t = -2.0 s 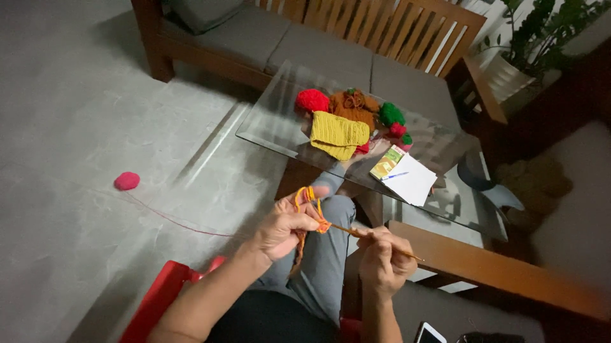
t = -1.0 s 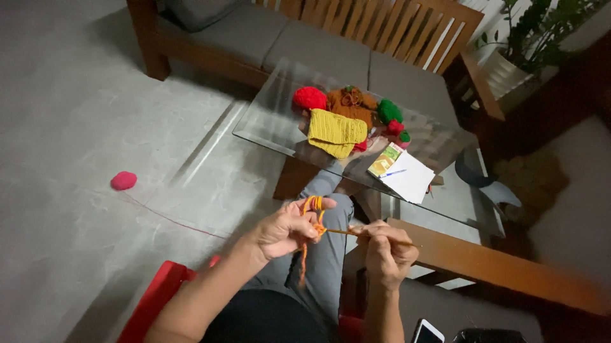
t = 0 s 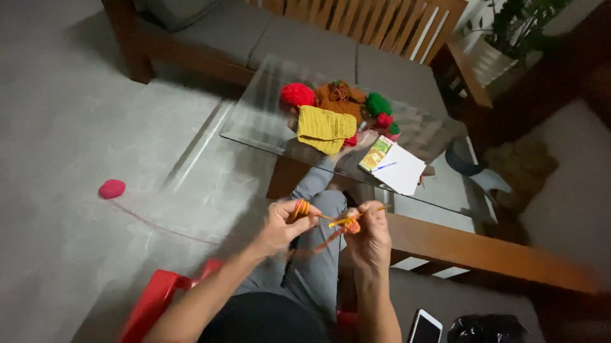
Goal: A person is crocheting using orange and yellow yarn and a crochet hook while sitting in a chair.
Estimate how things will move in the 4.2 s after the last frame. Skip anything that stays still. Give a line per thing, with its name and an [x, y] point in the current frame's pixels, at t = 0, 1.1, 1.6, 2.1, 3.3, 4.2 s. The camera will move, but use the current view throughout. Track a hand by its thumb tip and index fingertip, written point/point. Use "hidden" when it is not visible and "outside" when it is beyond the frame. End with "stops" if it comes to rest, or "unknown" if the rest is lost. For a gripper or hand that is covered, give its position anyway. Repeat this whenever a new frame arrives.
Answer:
gold crochet hook: [358, 216] hidden [384, 224] [363, 226] [379, 248] [394, 263]
small orange and yellow crochet piece with working yarn: [351, 226] hidden [379, 232] [360, 235] [375, 255] [375, 253]

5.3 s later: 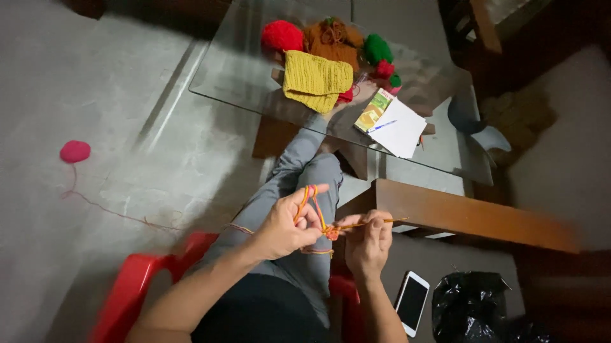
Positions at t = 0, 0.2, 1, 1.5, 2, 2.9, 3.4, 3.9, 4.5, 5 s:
gold crochet hook: [368, 224] [370, 227] [348, 247] [347, 238] [371, 223] [360, 219] [354, 217] [358, 217] [363, 222] [365, 217]
small orange and yellow crochet piece with working yarn: [331, 232] [329, 231] [329, 213] [334, 215] [342, 216] [325, 213] [331, 222] [324, 228] stops
left hand: [319, 234]/[327, 187] [315, 230]/[323, 188] [318, 213]/[313, 182] [329, 217]/[323, 181] [335, 217]/[316, 164] [319, 218]/[293, 159] [319, 225]/[308, 167] [311, 230]/[309, 175] [317, 230]/[318, 188] [317, 230]/[320, 195]
right hand: [382, 219]/[370, 220] [380, 225]/[367, 226] [343, 245]/[328, 228] [347, 228]/[333, 215] [374, 223]/[362, 217] [341, 226]/[337, 215] [368, 215]/[355, 211] [373, 213]/[360, 212] [373, 219]/[361, 219] [359, 214]/[346, 217]

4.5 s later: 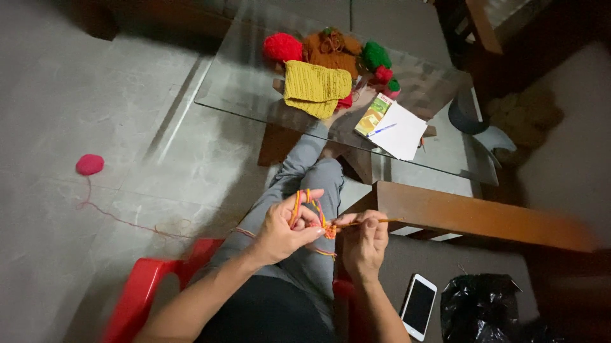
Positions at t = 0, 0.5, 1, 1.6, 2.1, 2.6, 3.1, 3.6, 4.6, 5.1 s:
gold crochet hook: [367, 222] [369, 217] [364, 217] [352, 224] [361, 226] [357, 224] [363, 222] [370, 231] [343, 256] [370, 259]
left hand: [322, 231]/[321, 190] [322, 231]/[324, 197] [329, 234]/[326, 199] [312, 216]/[305, 184] [333, 245]/[330, 180] [329, 236]/[329, 192] [323, 235]/[325, 194] [322, 233]/[322, 202] [313, 217]/[319, 205] [334, 237]/[337, 202]
right hand: [376, 219]/[365, 219] [363, 214]/[351, 218] [361, 213]/[351, 216] [355, 220]/[343, 226] [355, 226]/[348, 225] [360, 220]/[348, 222] [360, 221]/[347, 220] [357, 228]/[349, 227] [330, 240]/[329, 233] [353, 256]/[348, 239]

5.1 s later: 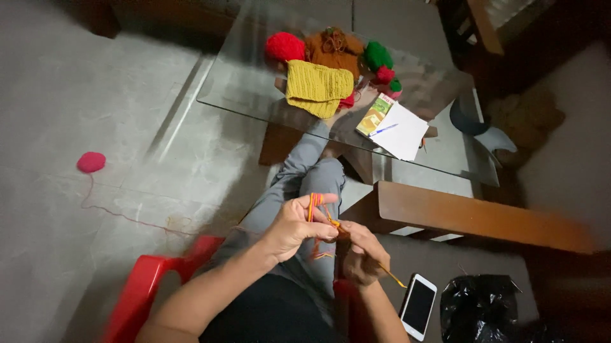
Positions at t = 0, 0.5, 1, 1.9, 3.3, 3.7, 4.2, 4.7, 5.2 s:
gold crochet hook: [370, 255] [369, 259] [385, 245] [375, 232] [373, 242] [387, 250] [387, 244] [379, 247] [357, 242]
small orange and yellow crochet piece with working yarn: [339, 231] [336, 235] [341, 235] [355, 243] [348, 233] stops
left hand: [336, 234]/[338, 199] [333, 231]/[334, 210] [334, 228]/[341, 211] [314, 236]/[334, 204] [346, 234]/[323, 170] [341, 234]/[327, 176] [342, 240]/[339, 181] [346, 236]/[331, 182] [341, 234]/[326, 181]
right hand: [354, 252]/[349, 236] [358, 247]/[350, 234] [373, 241]/[369, 238] [369, 233]/[360, 234] [365, 242]/[359, 232] [383, 249]/[375, 240] [386, 246]/[376, 238] [373, 246]/[362, 237] [344, 240]/[348, 235]

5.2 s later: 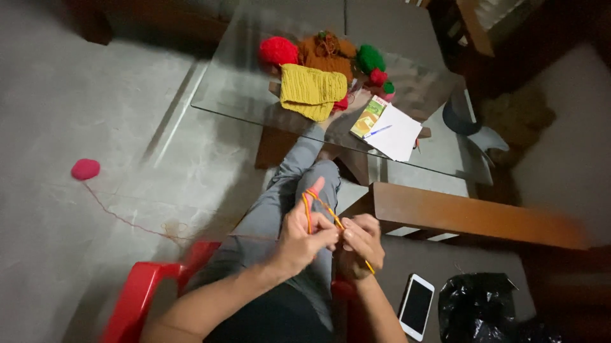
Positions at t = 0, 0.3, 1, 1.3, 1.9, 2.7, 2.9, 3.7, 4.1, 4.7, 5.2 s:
gold crochet hook: [351, 241] [366, 249] [372, 259] [369, 261] [382, 234] [378, 247] [366, 259] [284, 208] [281, 194] [284, 183] [278, 184]
small orange and yellow crochet piece with working yarn: [341, 235] [337, 232] [329, 234] [335, 236] [359, 240] [346, 241] [341, 235] [269, 203] [257, 196] [242, 195] [225, 190]
left hand: [336, 234]/[320, 181] [332, 226]/[318, 177] [324, 228]/[326, 180] [331, 231]/[318, 174] [317, 218]/[313, 219] [339, 240]/[325, 178] [339, 238]/[325, 193] [271, 213]/[232, 159] [253, 200]/[216, 156] [235, 199]/[210, 157] [213, 193]/[187, 155]
right hand: [338, 240]/[342, 234] [359, 249]/[353, 235] [364, 256]/[358, 245] [362, 258]/[356, 247] [388, 235]/[376, 230] [374, 249]/[362, 240] [352, 257]/[349, 240] [281, 202]/[273, 198] [277, 194]/[271, 191] [284, 182]/[273, 180] [269, 184]/[262, 188]

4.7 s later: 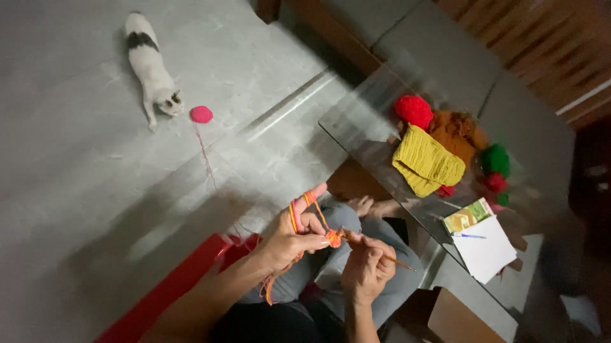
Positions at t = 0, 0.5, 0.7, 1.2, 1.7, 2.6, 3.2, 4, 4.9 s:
gold crochet hook: [376, 252] [374, 252] [351, 242] [349, 242] [344, 252] [353, 290] outside [416, 341] outside
small orange and yellow crochet piece with working yarn: [333, 238] [326, 230] [304, 228] [308, 211] [307, 222] [306, 250] [330, 287] [372, 307] [367, 324]
left hand: [328, 240]/[323, 187] [321, 231]/[312, 180] [292, 226]/[300, 178] [301, 207]/[308, 169] [300, 217]/[293, 159] [301, 245]/[313, 188] [328, 275]/[346, 225] [370, 308]/[376, 257] [368, 320]/[387, 278]
right hand: [377, 252]/[367, 242] [367, 249]/[355, 245] [352, 243]/[343, 236] [343, 241]/[337, 230] [341, 251]/[337, 239] [350, 284]/[341, 276] [369, 338]/[358, 321] [417, 342]/[408, 323] outside/[414, 339]

